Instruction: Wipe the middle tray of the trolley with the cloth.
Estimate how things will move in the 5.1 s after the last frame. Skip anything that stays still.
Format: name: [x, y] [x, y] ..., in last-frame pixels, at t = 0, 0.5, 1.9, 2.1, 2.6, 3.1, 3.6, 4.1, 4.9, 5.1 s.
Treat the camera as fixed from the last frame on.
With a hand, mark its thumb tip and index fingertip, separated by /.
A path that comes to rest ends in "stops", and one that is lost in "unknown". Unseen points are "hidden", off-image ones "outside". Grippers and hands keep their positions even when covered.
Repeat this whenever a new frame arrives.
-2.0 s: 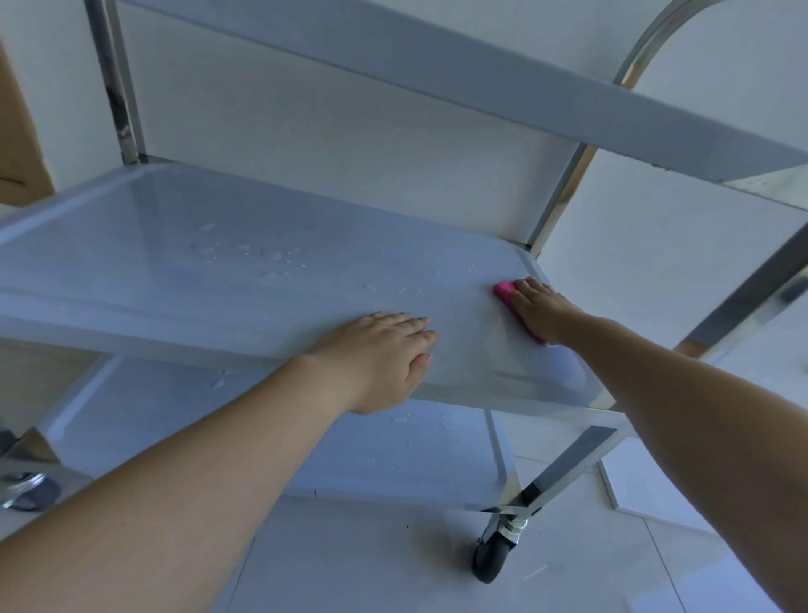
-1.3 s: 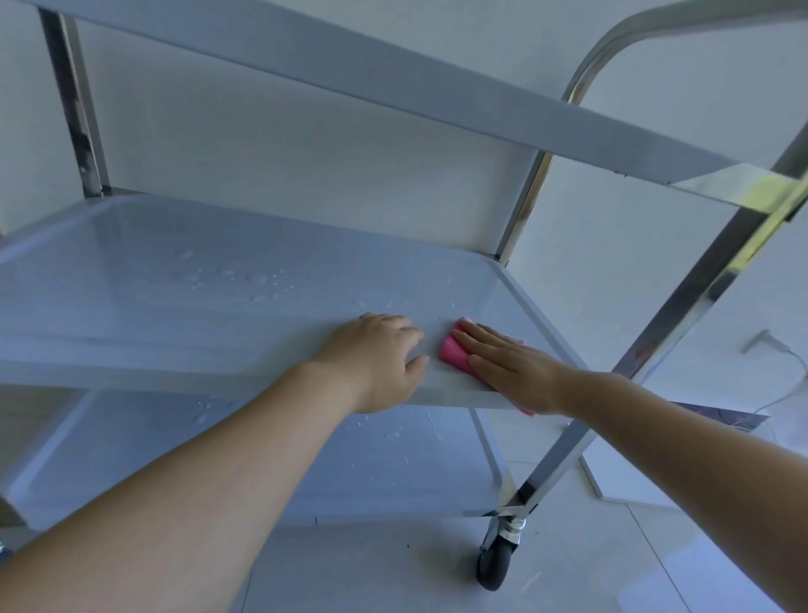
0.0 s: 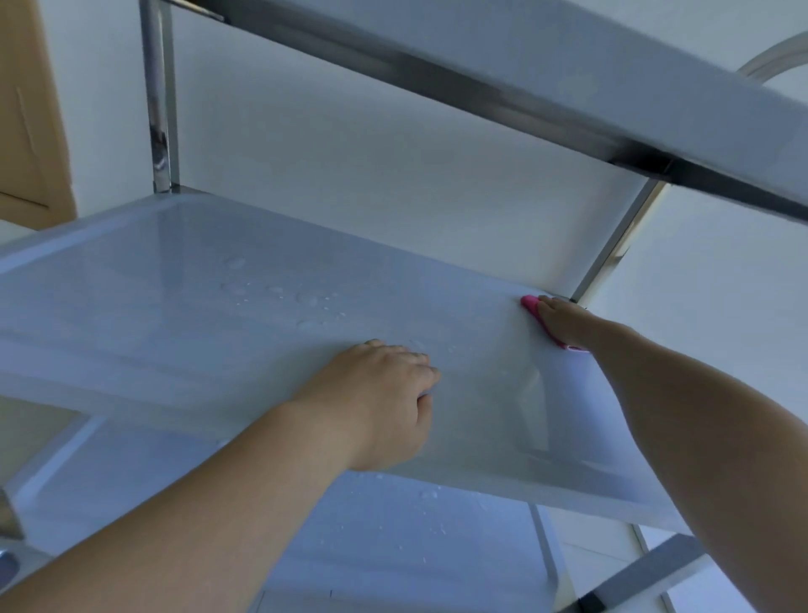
pink cleaning cloth: [540, 313] [489, 346] [473, 294] [475, 282] [457, 283] [423, 333] [385, 387] [306, 374] [381, 264] [386, 255]
left hand: [426, 387]/[432, 381] [423, 377]/[428, 377] [349, 362]/[351, 361] [351, 364]/[355, 363] [354, 363]/[349, 362] [340, 353]/[316, 371] [257, 317]/[253, 311] [190, 304]/[200, 306] [200, 315]/[230, 285] [196, 314]/[228, 280]
right hand: [521, 305]/[534, 312] [496, 347]/[483, 322] [485, 304]/[474, 276] [484, 294]/[469, 268] [458, 300]/[445, 280] [441, 353]/[417, 316] [403, 429]/[368, 377] [321, 410]/[294, 355] [389, 273]/[377, 252] [379, 265]/[373, 256]

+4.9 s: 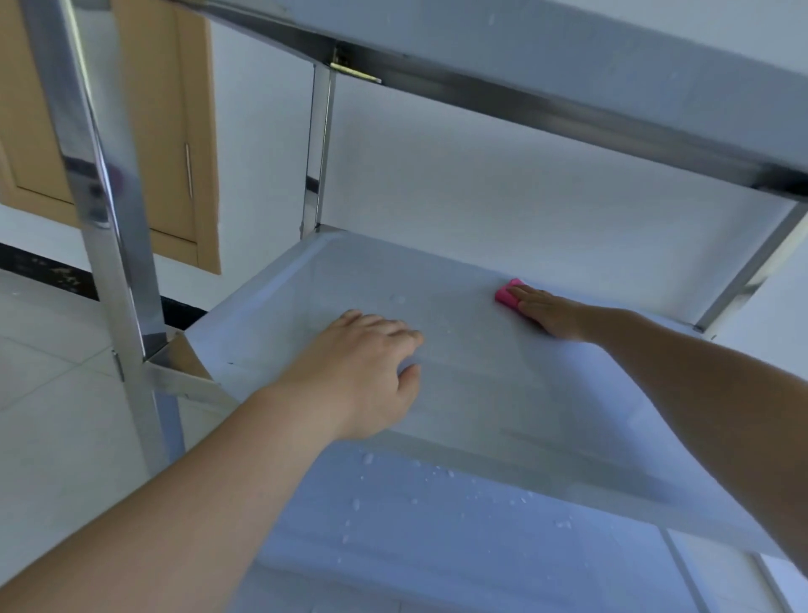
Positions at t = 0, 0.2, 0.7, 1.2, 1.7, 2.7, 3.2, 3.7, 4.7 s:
pink cleaning cloth: [514, 297] [516, 288] [488, 293] [459, 354] [447, 393] [429, 291] [442, 265] [396, 267] [335, 364]
left hand: [419, 357]/[428, 328] [416, 356]/[426, 323] [410, 352]/[420, 320] [400, 348]/[398, 342] [339, 331]/[339, 324] [312, 323]/[326, 290] [312, 324]/[330, 294] [302, 327]/[328, 302] [262, 414]/[258, 398]
right hand: [524, 306]/[507, 285] [511, 298]/[499, 288] [494, 307]/[478, 283] [476, 379]/[446, 344] [465, 425]/[424, 381] [448, 295]/[438, 275] [427, 286]/[425, 270] [386, 280]/[381, 291] [356, 397]/[312, 352]

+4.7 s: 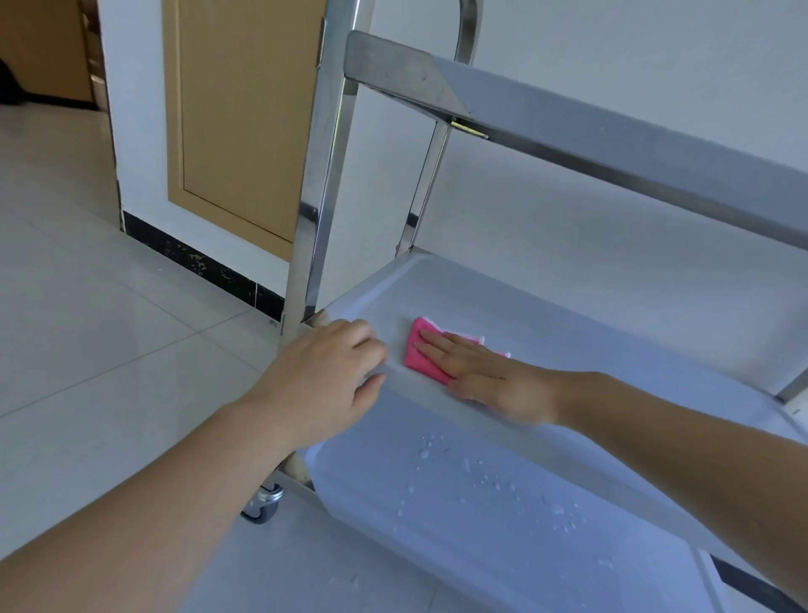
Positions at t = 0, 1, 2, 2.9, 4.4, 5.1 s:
pink cleaning cloth: [433, 350] [413, 292] [410, 259] [361, 316] [312, 357] [370, 364]
left hand: [385, 371]/[379, 362] [361, 374]/[391, 342] [328, 351]/[362, 312] [249, 411]/[293, 373] [214, 438]/[255, 414] [283, 481]/[330, 452]
right hand: [446, 379]/[417, 338] [423, 299]/[405, 285] [402, 255]/[401, 268] [374, 330]/[348, 305] [365, 368]/[319, 347] [398, 405]/[354, 363]

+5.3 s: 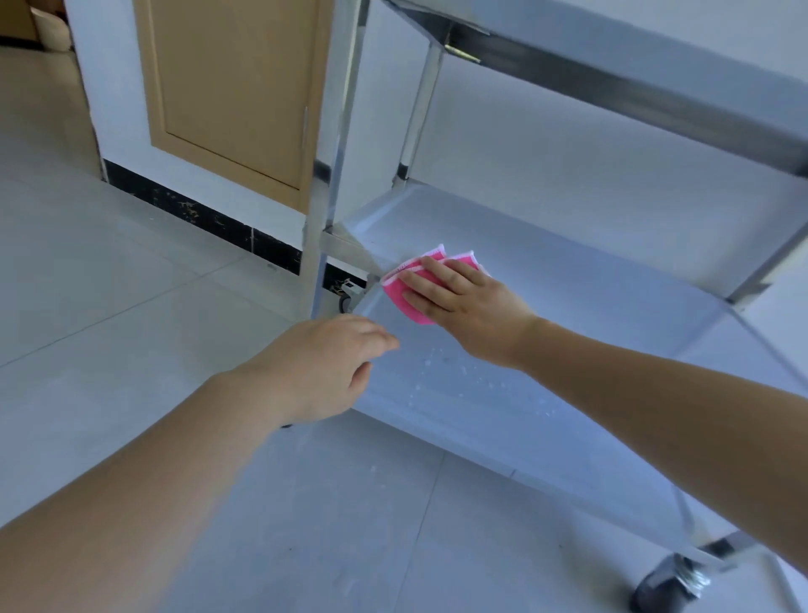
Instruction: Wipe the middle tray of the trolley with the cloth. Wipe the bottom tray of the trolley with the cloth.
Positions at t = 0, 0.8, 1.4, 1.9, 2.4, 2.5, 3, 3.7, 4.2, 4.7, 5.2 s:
pink cleaning cloth: [423, 282] [606, 357] [732, 408] [800, 436] [773, 461] [720, 466] [629, 469] [633, 494] [636, 494] [631, 495] [626, 481]
left hand: [373, 351]/[405, 329] [549, 412]/[584, 401] [644, 443]/[679, 440] [679, 455]/[713, 456] [634, 444]/[663, 438] [612, 443]/[639, 435] [538, 450]/[561, 441] [550, 484]/[568, 471] [558, 493]/[575, 478] [575, 489]/[588, 461] [570, 501]/[578, 462]
right hand: [451, 318]/[411, 282] [634, 387]/[592, 363] [763, 442]/[711, 414] outside/[785, 442] outside/[770, 464] [772, 500]/[720, 471] [664, 497]/[633, 453] [613, 517]/[614, 467] [631, 525]/[622, 478] [629, 517]/[617, 477] [620, 499]/[610, 468]

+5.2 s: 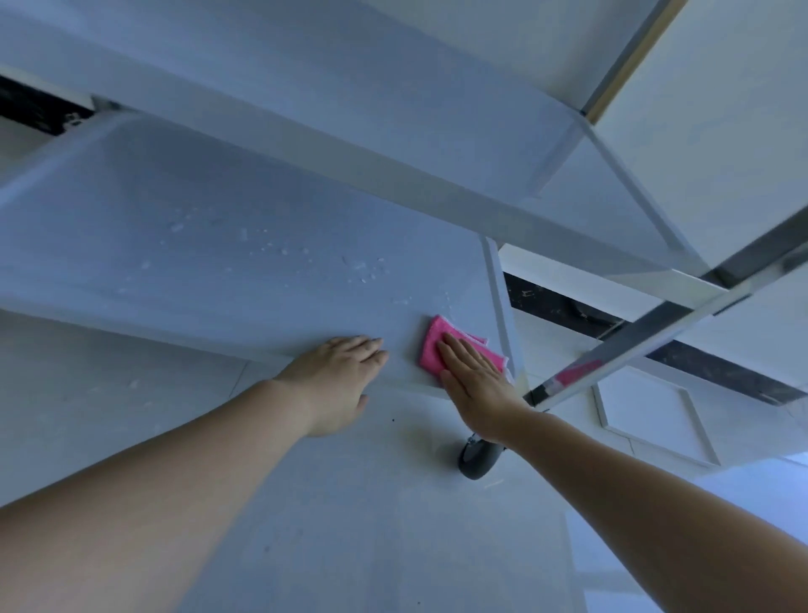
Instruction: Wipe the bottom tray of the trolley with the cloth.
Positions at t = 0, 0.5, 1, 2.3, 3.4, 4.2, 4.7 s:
pink cleaning cloth: [452, 349] [456, 281] [460, 238] [368, 328] [398, 213] [334, 258] [289, 305]
left hand: [374, 385]/[391, 336] [356, 360]/[356, 315] [311, 358]/[313, 309] [287, 348]/[291, 289] [230, 339]/[218, 274] [226, 348]/[214, 275] [229, 362]/[215, 276]
right hand: [440, 371]/[438, 337] [455, 301]/[451, 277] [459, 266]/[447, 235] [348, 383]/[358, 320] [375, 230]/[387, 216] [311, 283]/[323, 248] [258, 361]/[275, 295]

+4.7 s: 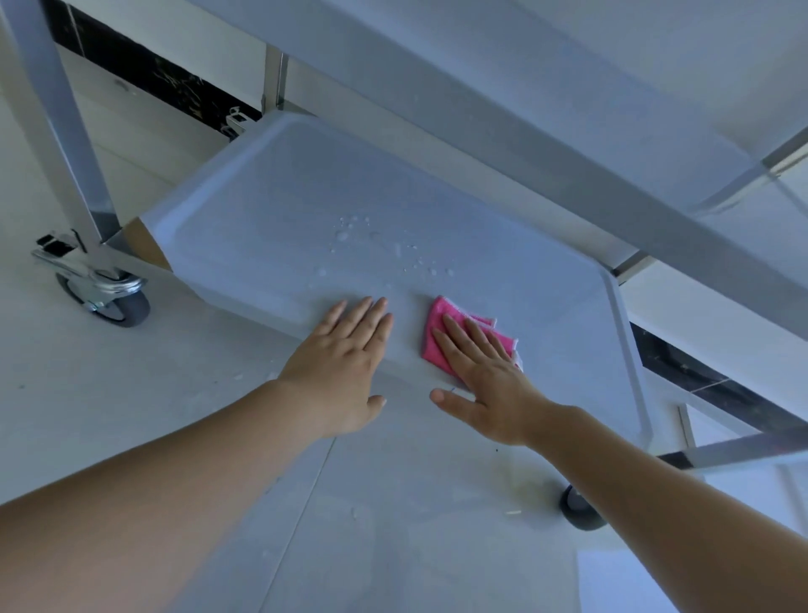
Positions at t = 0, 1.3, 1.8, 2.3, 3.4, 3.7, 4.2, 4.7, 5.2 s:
pink cleaning cloth: [460, 337] [477, 217] [460, 213] [394, 238] [345, 220] [376, 196] [401, 174] [313, 186] [264, 265]
left hand: [393, 386]/[392, 300] [364, 301]/[359, 247] [308, 283]/[299, 228] [269, 306]/[271, 247] [236, 281]/[243, 241] [233, 280]/[239, 248] [231, 276]/[241, 248] [239, 282]/[237, 234] [233, 289]/[224, 221]
right hand: [433, 392]/[437, 322] [461, 240]/[455, 220] [450, 249]/[438, 220] [368, 260]/[379, 230] [337, 243]/[332, 212] [376, 222]/[368, 192] [381, 197]/[379, 179] [285, 204]/[299, 175] [238, 320]/[241, 250]

